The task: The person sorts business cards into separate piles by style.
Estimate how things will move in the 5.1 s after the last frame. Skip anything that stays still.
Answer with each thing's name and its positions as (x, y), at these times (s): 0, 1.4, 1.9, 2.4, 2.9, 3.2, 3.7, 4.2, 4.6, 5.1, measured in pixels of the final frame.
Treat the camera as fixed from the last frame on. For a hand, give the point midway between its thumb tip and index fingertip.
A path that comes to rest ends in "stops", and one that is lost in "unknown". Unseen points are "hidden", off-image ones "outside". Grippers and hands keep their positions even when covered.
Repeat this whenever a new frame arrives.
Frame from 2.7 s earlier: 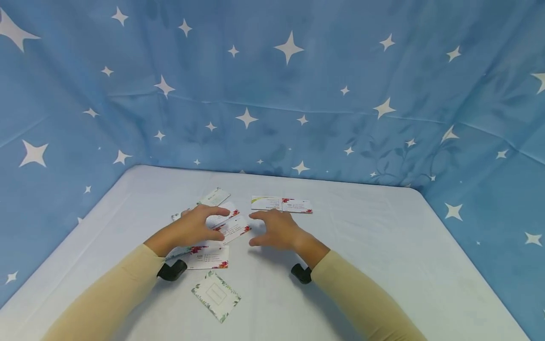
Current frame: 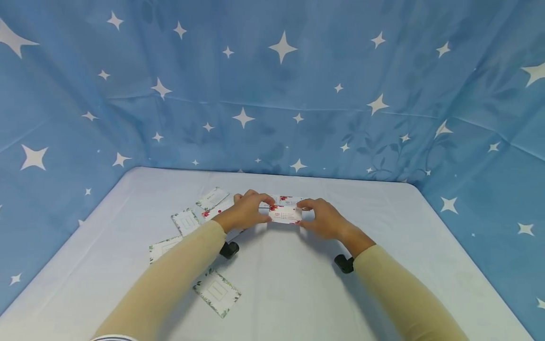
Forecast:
red floral business card: (285, 215) (295, 203) stops
left hand: (277, 213) (288, 203) (289, 202) (288, 200) (268, 202) (246, 213) (230, 232) stops
right hand: (301, 214) (309, 204) (309, 203) (307, 201) (286, 205) (267, 214) (245, 224) (242, 226) (243, 228) (247, 228)

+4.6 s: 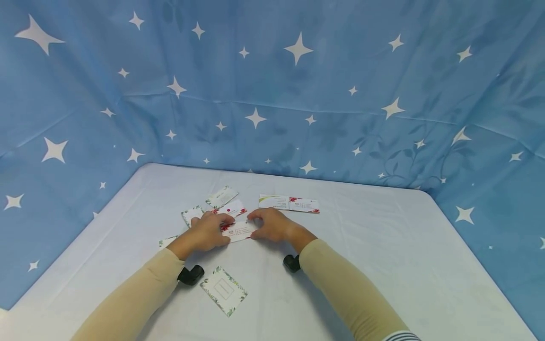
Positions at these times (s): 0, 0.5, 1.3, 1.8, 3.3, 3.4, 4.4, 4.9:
red floral business card: (239, 228) (242, 230) (265, 213) (298, 203) (304, 205) stops
left hand: (235, 231) (237, 232) (258, 213) (292, 203) (296, 201) (292, 200) (234, 215) (225, 216)
right hand: (252, 228) (256, 228) (285, 214) (316, 204) (321, 204) (319, 202) (261, 217) (252, 220)

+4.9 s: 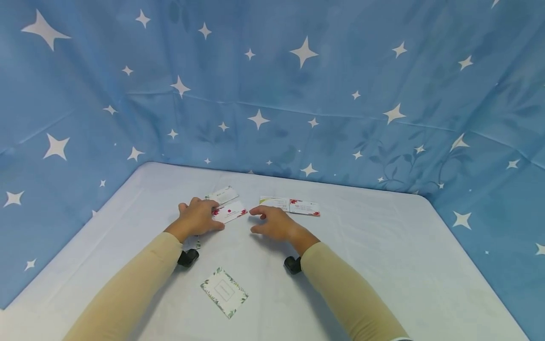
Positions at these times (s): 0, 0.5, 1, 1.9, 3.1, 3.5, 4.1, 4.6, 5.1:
red floral business card with round red logo: (230, 212) (235, 217) (252, 217) (303, 206) stops
green leafy business card: (223, 196) (223, 196) (223, 196) (223, 196) (223, 196) (223, 196) (223, 196) (224, 196) (237, 208)
left hand: (225, 216) (228, 219) (243, 217) (293, 205) (296, 205) (277, 202) (238, 202) (223, 201) (232, 207)
right hand: (253, 221) (254, 220) (267, 217) (317, 205) (320, 207) (313, 206) (269, 214) (255, 216) (253, 210)

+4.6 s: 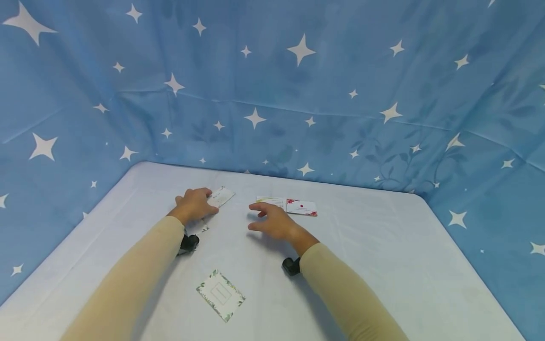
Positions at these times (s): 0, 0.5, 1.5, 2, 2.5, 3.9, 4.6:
green leafy business card: (220, 197) (233, 209) (238, 201) stops
green leaf-bordered business card: (221, 295) (221, 295) (221, 295) (221, 295) (221, 295) (229, 281) (232, 259)
left hand: (218, 202) (228, 208) (233, 199) (233, 199) (231, 211) (219, 281) (223, 260)
right hand: (252, 217) (250, 210) (254, 201) (254, 200) (245, 214) (244, 283) (250, 261)

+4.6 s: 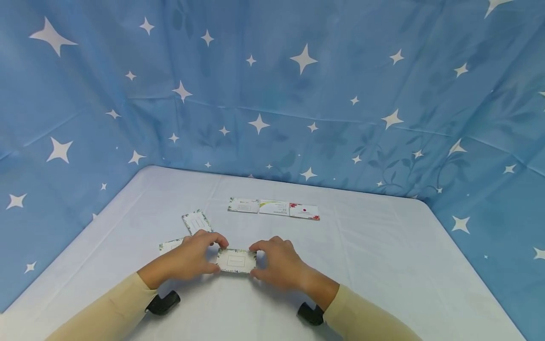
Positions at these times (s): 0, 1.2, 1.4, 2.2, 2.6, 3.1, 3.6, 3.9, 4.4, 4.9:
green leaf-bordered business card: (236, 260) (243, 205) (242, 205) (243, 205) (243, 205) (243, 205) (243, 205) (243, 205) (243, 205) hidden
green leaf-bordered business card: (197, 223) (197, 223) (197, 223) (197, 223) (197, 223) (209, 227) (221, 230) (222, 231) (227, 226) (243, 203)
left hand: (227, 261) (238, 202) (237, 203) (212, 207) (194, 217) (199, 229) (212, 231) (214, 233) (220, 225) (237, 202)
right hand: (254, 262) (257, 203) (257, 204) (241, 221) (216, 240) (224, 240) (237, 233) (237, 233) (243, 225) (259, 205)

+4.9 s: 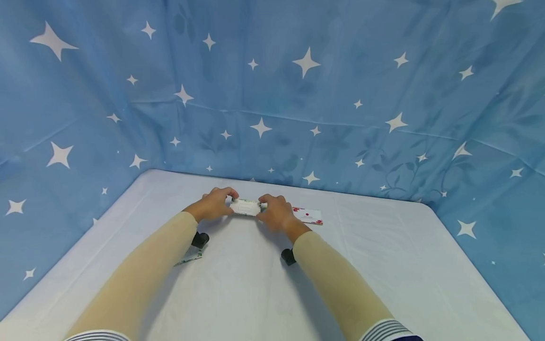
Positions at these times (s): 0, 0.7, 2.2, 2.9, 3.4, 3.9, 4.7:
green leaf-bordered business card: (192, 255) (192, 255) (192, 255) (185, 258) (201, 256) (216, 253) (240, 216)
left hand: (239, 206) (240, 208) (209, 223) (187, 254) (194, 254) (204, 248) (228, 214)
right hand: (261, 208) (261, 209) (238, 223) (197, 265) (217, 259) (231, 247) (253, 215)

